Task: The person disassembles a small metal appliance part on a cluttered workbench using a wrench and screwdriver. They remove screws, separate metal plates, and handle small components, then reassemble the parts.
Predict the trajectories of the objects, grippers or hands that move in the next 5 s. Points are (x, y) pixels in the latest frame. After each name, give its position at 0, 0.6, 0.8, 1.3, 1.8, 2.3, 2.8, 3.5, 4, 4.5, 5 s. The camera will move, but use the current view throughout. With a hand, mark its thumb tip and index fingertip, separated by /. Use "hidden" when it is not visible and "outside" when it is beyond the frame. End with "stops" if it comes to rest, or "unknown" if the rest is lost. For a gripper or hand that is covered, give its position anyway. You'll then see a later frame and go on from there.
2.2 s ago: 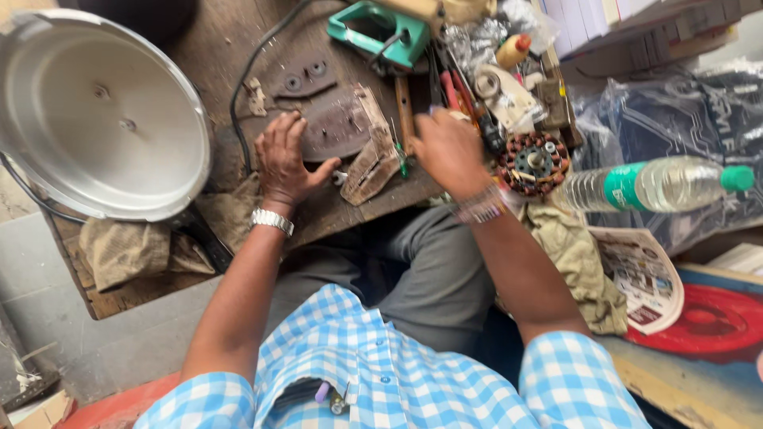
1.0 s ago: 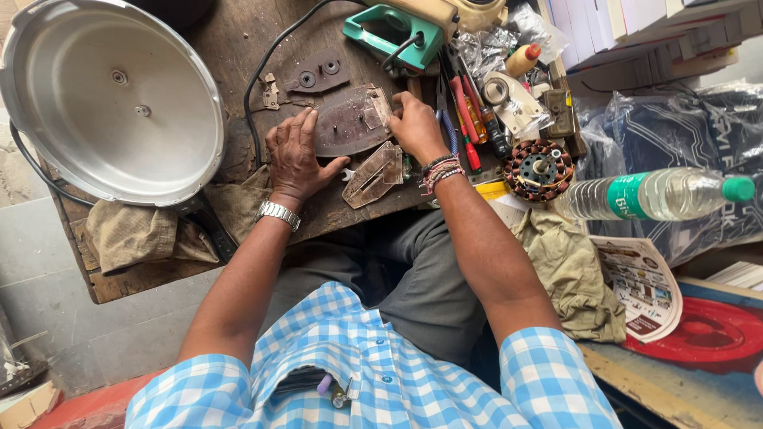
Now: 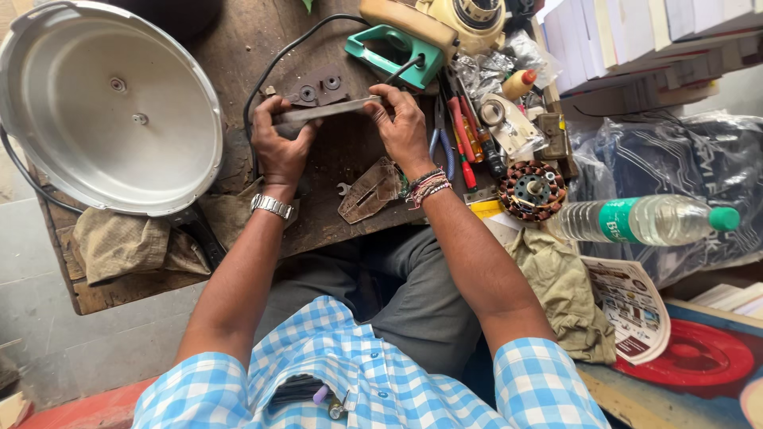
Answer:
dark metal iron soleplate: (327, 111) (335, 109) (333, 108) (346, 126) (354, 135) (364, 129) (356, 143) stops
worn mica insulation piece: hidden hidden hidden (380, 114) (382, 127) (384, 123) (379, 137) stops
left hand: (318, 119)/(282, 101) (315, 119)/(291, 106) (312, 120)/(279, 93) (311, 152)/(283, 113) (334, 170)/(312, 121) (353, 133)/(344, 131) (346, 143)/(338, 142) stops
right hand: (363, 105)/(373, 91) (375, 111)/(374, 89) (394, 115)/(379, 93) (403, 136)/(394, 114) (405, 142)/(400, 132) (395, 189)/(397, 150) (402, 148)/(407, 138) (381, 125)/(387, 115) (396, 120)/(396, 118) (382, 127)/(386, 122) (382, 139)/(390, 131)

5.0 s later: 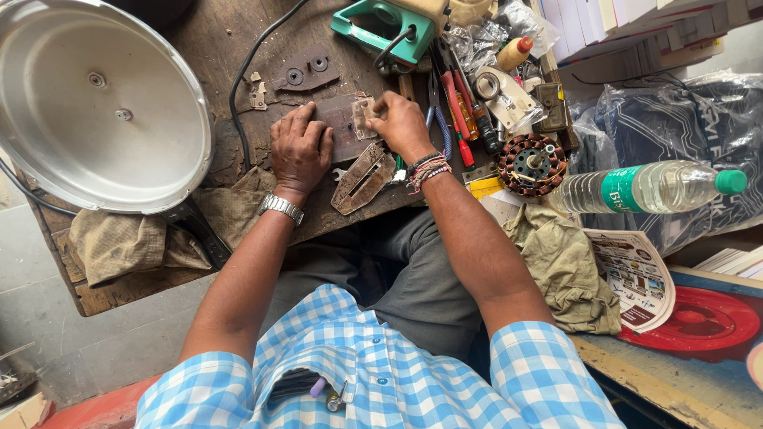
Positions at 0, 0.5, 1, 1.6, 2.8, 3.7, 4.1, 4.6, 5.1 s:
left hand: (330, 130)/(322, 127) (330, 129)/(322, 126) (332, 132)/(320, 125) (365, 205)/(345, 176) (364, 204)/(344, 173) (364, 203)/(343, 173) (364, 204)/(343, 175) (369, 204)/(340, 171) (369, 210)/(342, 173)
right hand: (368, 123)/(376, 114) (364, 126)/(367, 103) (385, 103)/(391, 84) (358, 127)/(378, 105) (367, 124)/(383, 121) (362, 126)/(381, 127) (361, 125)/(378, 124) (388, 149)/(398, 145) (379, 157)/(387, 152)

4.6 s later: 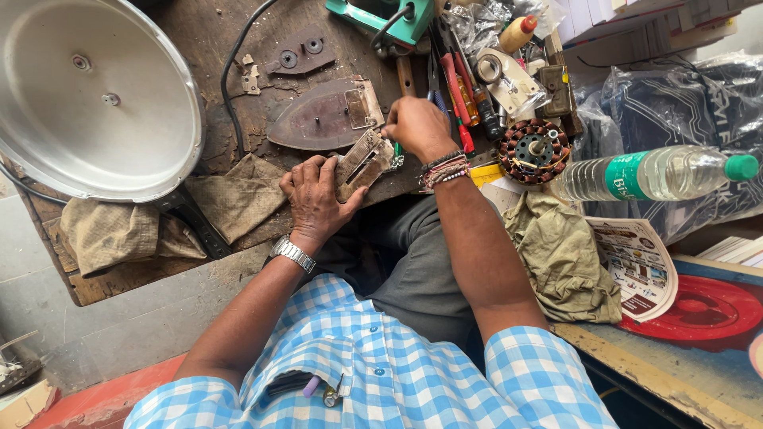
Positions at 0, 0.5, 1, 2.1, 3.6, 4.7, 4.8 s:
old burnt heating element: (362, 164) (355, 163) (342, 157) (307, 131) (311, 122) stops
thin translucent mica sheet: hidden hidden hidden (344, 163) (322, 149) (318, 152) (314, 150)
left hand: (364, 190)/(333, 157) (364, 196)/(335, 159) (354, 189)/(322, 157) (312, 130)/(276, 96) (311, 117)/(313, 120) (308, 113)/(308, 119) (304, 111)/(305, 117)
right hand: (383, 133)/(393, 129) (374, 142)/(382, 137) (358, 122)/(361, 133) (338, 131)/(337, 116) (318, 128)/(330, 119) (313, 132)/(323, 127) (310, 132)/(319, 128)

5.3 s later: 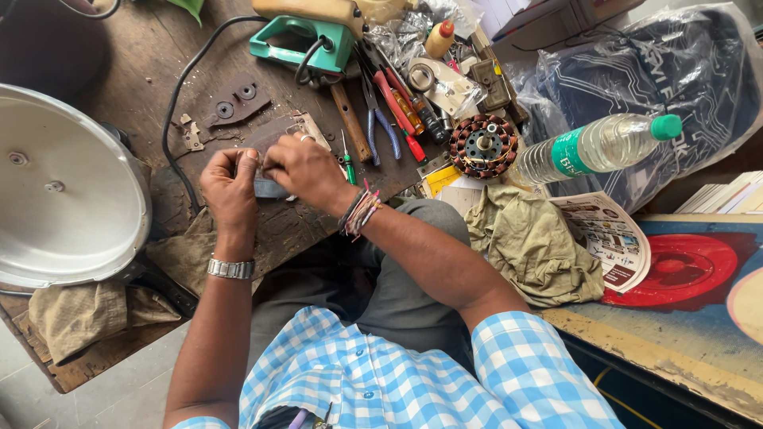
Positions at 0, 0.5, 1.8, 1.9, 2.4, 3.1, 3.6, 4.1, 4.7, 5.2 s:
dark metal iron soleplate: (272, 139) (272, 139) (272, 139) (272, 139) (272, 139) (272, 139) (272, 139) (258, 176) stops
old burnt heating element: (254, 163) (253, 161) (270, 147) (264, 140) (181, 50) (187, 66) (176, 71) stops
thin translucent mica sheet: (271, 185) (278, 181) (284, 162) (293, 161) (283, 148) (293, 139) (300, 150) stops
left hand: (252, 148)/(252, 151) (261, 152)/(259, 153) (264, 171)/(270, 168) (256, 168)/(261, 164) (185, 70)/(191, 67) (157, 71)/(128, 63) (282, 182)/(249, 159) (318, 193)/(299, 161) stops
right hand: (265, 173)/(272, 165) (270, 163)/(276, 155) (289, 158)/(285, 150) (293, 148)/(290, 139) (296, 141)/(296, 137) (306, 129)/(300, 116) (316, 134)/(318, 129) (311, 165)/(314, 164) (311, 173)/(312, 166) (315, 151)/(322, 147)

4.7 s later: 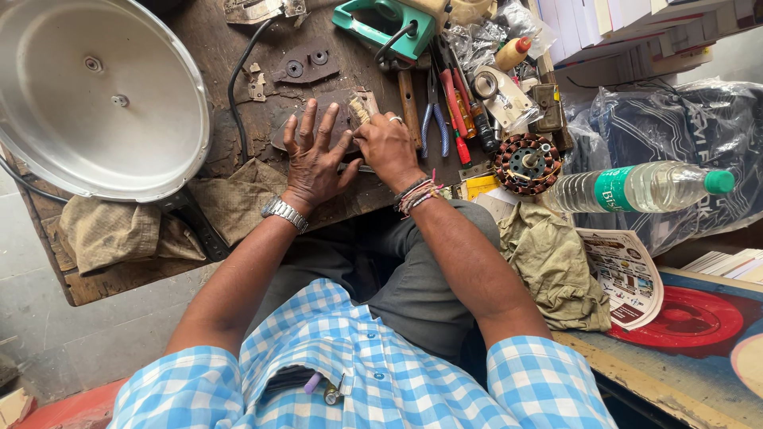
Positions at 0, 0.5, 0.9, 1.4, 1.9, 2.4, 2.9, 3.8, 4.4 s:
right hand: (359, 141)/(361, 135) (368, 121)/(375, 119) (371, 116)/(377, 120) (375, 112)/(380, 115) (359, 128)/(376, 124) (361, 128)/(369, 122) (365, 138)/(367, 127) (355, 128)/(351, 108) (381, 113)/(382, 103)

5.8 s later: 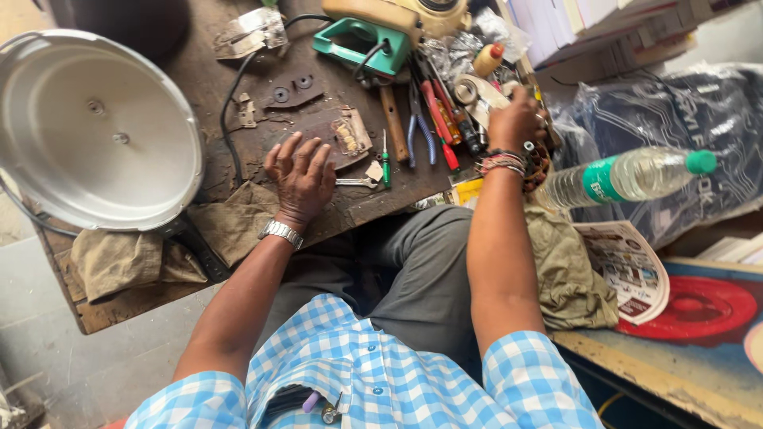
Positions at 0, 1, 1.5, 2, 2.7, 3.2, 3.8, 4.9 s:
dark metal iron soleplate: (327, 141) (299, 135) stops
new cream heating element: (486, 102) (358, 133) (349, 145) (351, 145) (322, 147) (303, 137) (315, 133) (289, 118)
clear plastic sleeve: (490, 107) (363, 130) (358, 135) (372, 127) (434, 134) stops
left hand: (329, 162)/(325, 147) (295, 152)/(309, 138) (316, 168)/(316, 156) (315, 168)/(317, 163) (286, 152)/(288, 147) (313, 142)/(314, 139) (320, 144)/(322, 139) (298, 129)/(294, 115)
right hand: (498, 111)/(511, 91) (405, 98)/(406, 85) (391, 95)/(398, 76) (405, 88)/(410, 74) (383, 125)/(382, 106) (336, 144)/(336, 126) (339, 150)/(341, 145) (337, 136)/(340, 129)

